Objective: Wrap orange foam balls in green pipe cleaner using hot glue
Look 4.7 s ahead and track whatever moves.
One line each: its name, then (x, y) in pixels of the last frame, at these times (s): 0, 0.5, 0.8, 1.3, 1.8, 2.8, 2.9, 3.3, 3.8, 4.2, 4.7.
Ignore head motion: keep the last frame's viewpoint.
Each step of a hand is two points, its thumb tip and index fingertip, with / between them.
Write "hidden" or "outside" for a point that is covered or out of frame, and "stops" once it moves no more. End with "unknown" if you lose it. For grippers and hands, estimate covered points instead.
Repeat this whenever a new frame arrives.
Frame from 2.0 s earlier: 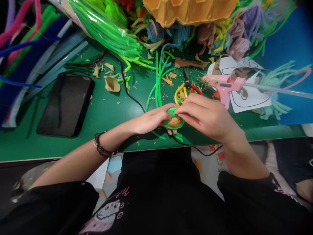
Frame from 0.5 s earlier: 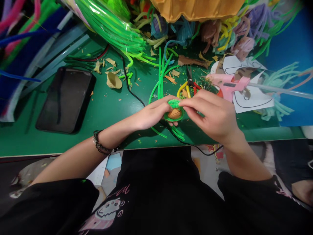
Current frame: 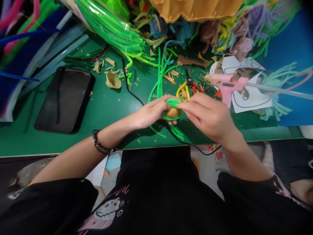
orange ball wrapped in green pipe cleaner: (172, 110) (180, 110) (182, 115) (178, 119) (176, 114) (179, 114) (179, 113) (180, 113) (180, 111) (181, 108) (178, 115)
left hand: (170, 107)/(181, 104) (177, 107)/(184, 101) (178, 120)/(183, 105) (175, 116)/(187, 109) (173, 111)/(185, 108) (179, 104)/(187, 106) (177, 104)/(186, 103) (177, 104)/(187, 101) (179, 102)/(189, 100) (178, 98)/(191, 99) (175, 118)/(183, 104)
right hand: (184, 108)/(178, 109) (196, 99)/(186, 97) (198, 100)/(185, 106) (189, 107)/(179, 112) (190, 110)/(181, 111) (184, 117)/(180, 104) (182, 123)/(177, 100) (184, 125)/(178, 100) (184, 119)/(177, 99) (188, 120)/(181, 96) (194, 108)/(188, 108)

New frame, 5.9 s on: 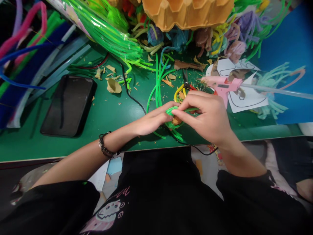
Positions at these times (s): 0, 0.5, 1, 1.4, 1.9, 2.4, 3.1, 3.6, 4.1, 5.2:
orange ball wrapped in green pipe cleaner: (174, 117) (173, 116) (172, 116) (174, 112) (175, 111) (172, 105) (170, 105) (174, 109) (171, 109) (171, 107)
left hand: (172, 118)/(183, 112) (169, 114)/(183, 109) (168, 115)/(183, 108) (169, 114)/(186, 104) (169, 114)/(183, 103) (168, 101)/(182, 97) (165, 108)/(175, 98) (169, 105)/(179, 101) (168, 107)/(177, 102) (169, 99)/(177, 102)
right hand: (173, 110)/(179, 116) (185, 110)/(177, 114) (186, 111)/(176, 114) (189, 105)/(185, 98) (197, 103)/(203, 104) (183, 97)/(188, 100) (174, 115)/(170, 96) (172, 119)/(168, 98) (171, 119)/(166, 99) (182, 102)/(176, 100)

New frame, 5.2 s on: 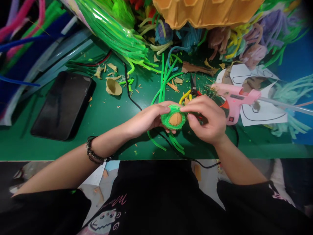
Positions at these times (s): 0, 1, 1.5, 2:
orange ball wrapped in green pipe cleaner: (174, 118) (175, 123) (174, 112) (173, 104)
pink hot glue gun: (236, 98) (236, 98) (236, 100) (283, 99)
left hand: (172, 110)/(182, 111) (172, 121)/(188, 114) (168, 112)/(184, 103) (168, 103)/(176, 95)
right hand: (188, 114)/(180, 112) (206, 110)/(201, 109) (234, 113)/(257, 104) (245, 108)/(263, 107)

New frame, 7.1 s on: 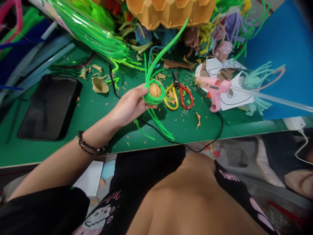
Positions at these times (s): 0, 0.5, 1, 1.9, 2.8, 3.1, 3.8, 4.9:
orange ball wrapped in green pipe cleaner: (155, 92) (148, 87) (156, 94) (157, 95) (157, 95) (157, 95) (154, 90) (157, 96)
left hand: (152, 86)/(160, 85) (144, 78)/(153, 81) (153, 90)/(159, 88) (161, 98)/(165, 89) (164, 102)/(164, 87) (164, 105)/(164, 84) (160, 100)/(163, 80) (157, 100)/(164, 89)

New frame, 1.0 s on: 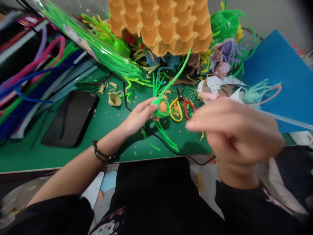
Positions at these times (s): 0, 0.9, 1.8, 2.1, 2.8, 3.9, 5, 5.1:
left hand: (160, 104)/(165, 102) (167, 111)/(170, 103) (169, 115)/(170, 101) (169, 117)/(170, 99) (166, 113)/(169, 96) (164, 113)/(169, 103) (160, 113)/(167, 107) (159, 112)/(167, 105)
right hand: (213, 131)/(190, 130) (169, 107)/(172, 110) (171, 107)/(179, 117) (171, 107)/(179, 118) (176, 106)/(170, 105) (174, 106)/(168, 107) (170, 108)/(163, 105) (171, 107)/(165, 102)

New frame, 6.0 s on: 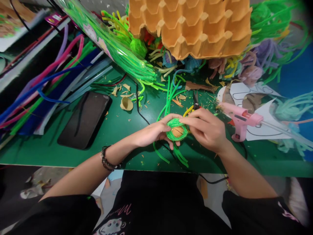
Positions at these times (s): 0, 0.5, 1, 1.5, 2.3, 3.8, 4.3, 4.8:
left hand: (174, 130)/(183, 121) (173, 131)/(187, 121) (177, 126)/(184, 113) (175, 133)/(184, 122) (174, 135)/(188, 125) (174, 138)/(185, 115) (176, 128)/(184, 116) (174, 127)/(182, 115)
right hand: (189, 123)/(178, 122) (188, 122)/(177, 122) (181, 148)/(184, 102) (175, 141)/(176, 116) (176, 148)/(172, 120) (178, 130)/(181, 134) (180, 130)/(182, 137) (183, 127)/(179, 125)

